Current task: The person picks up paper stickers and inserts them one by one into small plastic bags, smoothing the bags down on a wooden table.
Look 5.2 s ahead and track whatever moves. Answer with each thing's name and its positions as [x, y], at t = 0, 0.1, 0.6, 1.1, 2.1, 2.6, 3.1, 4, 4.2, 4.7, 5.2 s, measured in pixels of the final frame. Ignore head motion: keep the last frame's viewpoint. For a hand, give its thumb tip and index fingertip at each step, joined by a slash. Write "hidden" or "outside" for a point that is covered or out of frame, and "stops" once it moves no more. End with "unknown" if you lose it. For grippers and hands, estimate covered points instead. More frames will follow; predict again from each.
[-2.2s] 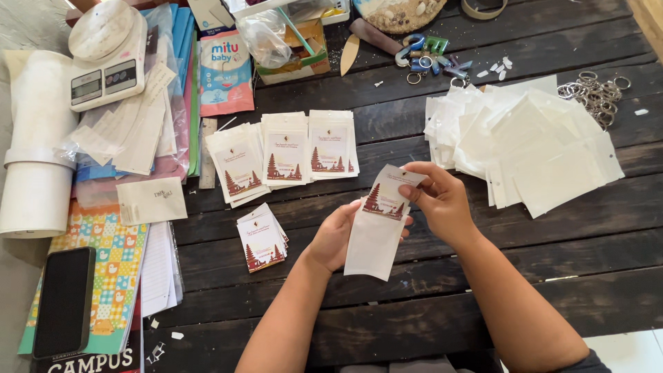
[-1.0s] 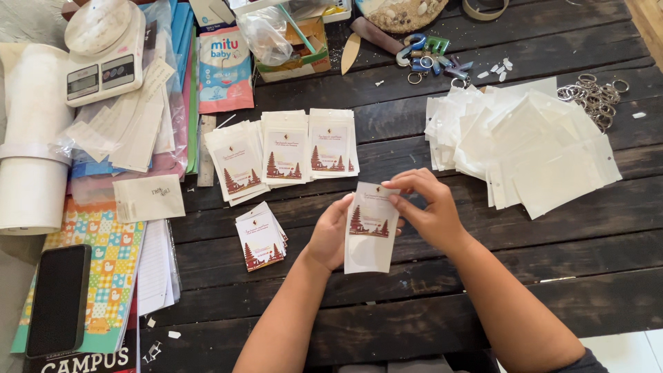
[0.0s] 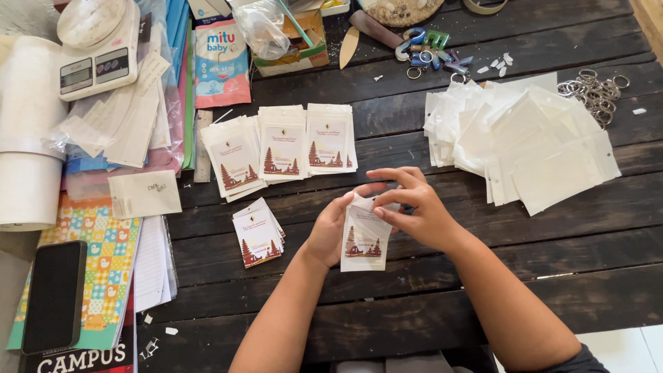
temple-print paper card: [366, 230] [367, 230] [359, 237] [367, 218] [379, 216] [369, 227] [367, 222] [368, 225] [367, 218] [379, 226] [379, 231]
small white plastic bag: [366, 233] [367, 232] [359, 238] [367, 218] [379, 217] [369, 227] [366, 223] [368, 220] [367, 212] [379, 220] [379, 225]
left hand: [354, 193]/[379, 182] [351, 192]/[382, 180] [353, 187]/[380, 180] [336, 173]/[373, 181] [349, 182]/[379, 181] [357, 185]/[388, 171] [357, 188]/[384, 175] [352, 181]/[385, 167] [349, 184]/[378, 174] [382, 199]/[377, 203] [381, 195]/[379, 201]
right hand: [374, 212]/[374, 210] [375, 209]/[372, 206] [368, 215]/[365, 209] [384, 188]/[389, 178] [382, 191]/[382, 180] [383, 195]/[384, 193] [385, 196]/[382, 198] [382, 193]/[389, 182] [386, 185]/[391, 174] [380, 190]/[385, 183] [387, 178]/[385, 198]

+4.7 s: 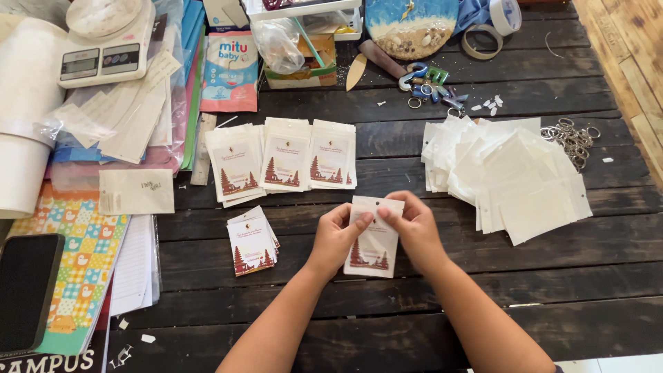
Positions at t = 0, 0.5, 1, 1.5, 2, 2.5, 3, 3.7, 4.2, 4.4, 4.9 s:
temple-print paper card: [373, 242] [374, 248] [377, 249] [370, 234] [364, 226] [362, 206] [353, 170] [329, 156] stops
small white plastic bag: [373, 237] [374, 241] [377, 243] [370, 228] [362, 221] [362, 202] [352, 167] [330, 153] stops
left hand: [378, 217]/[372, 220] [377, 213]/[375, 219] [366, 208]/[371, 212] [347, 200]/[356, 204] [339, 193]/[349, 195] [326, 188]/[335, 185] [311, 191]/[314, 185] [305, 189]/[309, 183] [326, 203]/[332, 195] [344, 212]/[350, 205] [340, 211]/[346, 204]
right hand: [375, 208]/[380, 202] [384, 198]/[381, 216] [382, 199]/[379, 217] [391, 199]/[386, 203] [376, 214]/[381, 187] [376, 211]/[377, 198] [366, 179]/[370, 163] [339, 161]/[342, 148] [416, 212]/[416, 196] [498, 208]/[491, 203] [554, 221]/[594, 215]

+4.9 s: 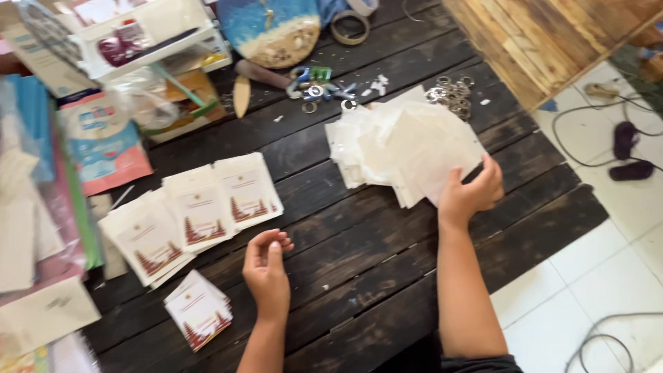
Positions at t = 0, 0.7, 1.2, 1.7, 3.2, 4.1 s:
small white plastic bag: [445, 171] [427, 175] [335, 248] [301, 231] [305, 261] [305, 266]
left hand: [273, 243]/[276, 234] [276, 238]/[281, 230] [290, 232]/[307, 215] [280, 228]/[277, 217] [272, 228]/[312, 225] [282, 229]/[310, 228]
right hand: [459, 173]/[485, 157] [449, 170]/[455, 168] [335, 221]/[335, 223] [311, 210]/[305, 194] [298, 244]/[303, 242] [308, 232]/[306, 231]

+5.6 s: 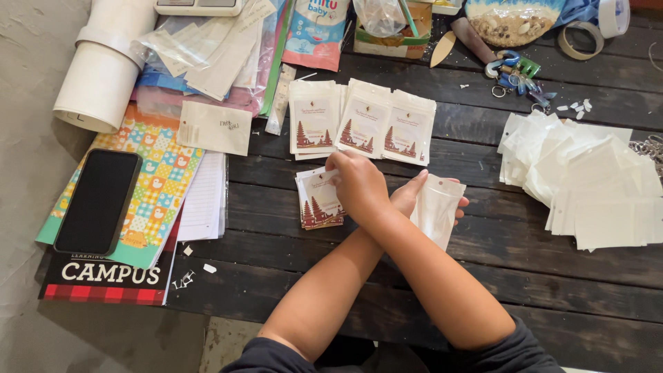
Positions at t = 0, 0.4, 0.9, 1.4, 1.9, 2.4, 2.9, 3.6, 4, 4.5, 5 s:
temple-print paper card: [323, 195] [330, 189] [499, 148] [471, 154] [469, 161] [468, 155] [470, 155] [471, 155] [471, 155] [463, 163] [459, 168]
left hand: [429, 170]/[459, 181] [424, 171]/[455, 181] [424, 172]/[456, 182] [425, 171]/[458, 187] [429, 169]/[465, 193] stops
right hand: [333, 181]/[331, 170] [339, 181]/[336, 166] [521, 154]/[536, 150] [493, 153]/[503, 146] [489, 153]/[498, 141] [468, 167]/[492, 131] [469, 167]/[495, 130] [470, 167]/[497, 130] [471, 166]/[497, 131] [461, 172]/[482, 135] [463, 171]/[475, 140]

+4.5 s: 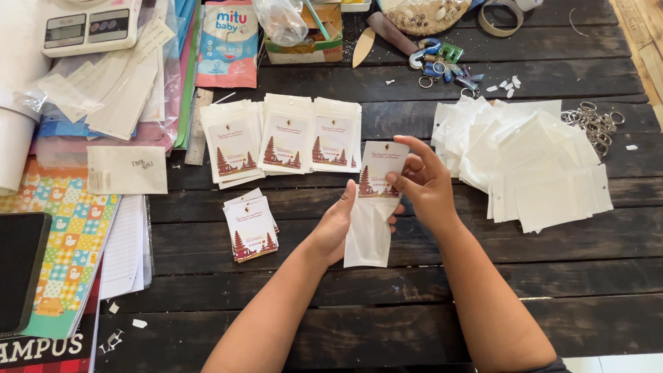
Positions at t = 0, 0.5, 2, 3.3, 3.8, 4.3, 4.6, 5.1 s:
temple-print paper card: [382, 170] [379, 176] [384, 172] [388, 171] [391, 170] [391, 173] [387, 183] [386, 187]
left hand: [351, 176]/[396, 198] [349, 178]/[396, 194] [345, 176]/[397, 195] [347, 176]/[398, 192] [356, 191]/[389, 186] [355, 190]/[392, 191] [356, 190]/[391, 195] [356, 186]/[393, 188]
right hand: [384, 179]/[397, 137] [386, 177]/[392, 144] [393, 171]/[409, 144] [394, 169]/[408, 145] [395, 177]/[407, 149] [398, 171]/[403, 163] [391, 177]/[397, 170] [397, 177]/[404, 173]

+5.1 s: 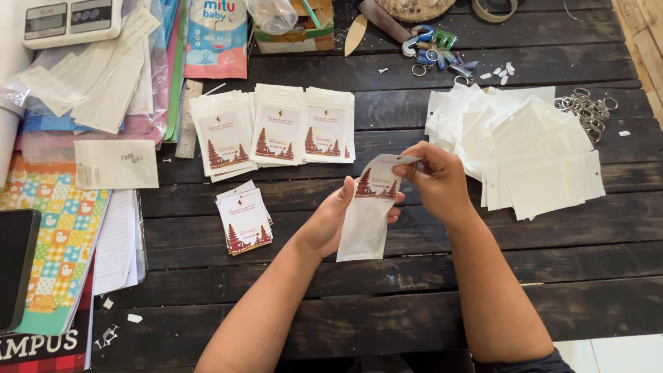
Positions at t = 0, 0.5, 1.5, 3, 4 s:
temple-print paper card: [382, 177] [388, 178] [373, 181] [370, 197] [362, 227]
left hand: [352, 177]/[389, 179] [358, 176]/[393, 177] [382, 195]/[388, 185] [342, 174]/[391, 183] [335, 167]/[359, 170]
right hand: [393, 167]/[399, 163] [396, 167]/[402, 162] [379, 172]/[387, 167] [375, 174]/[376, 167] [359, 193]/[365, 164]

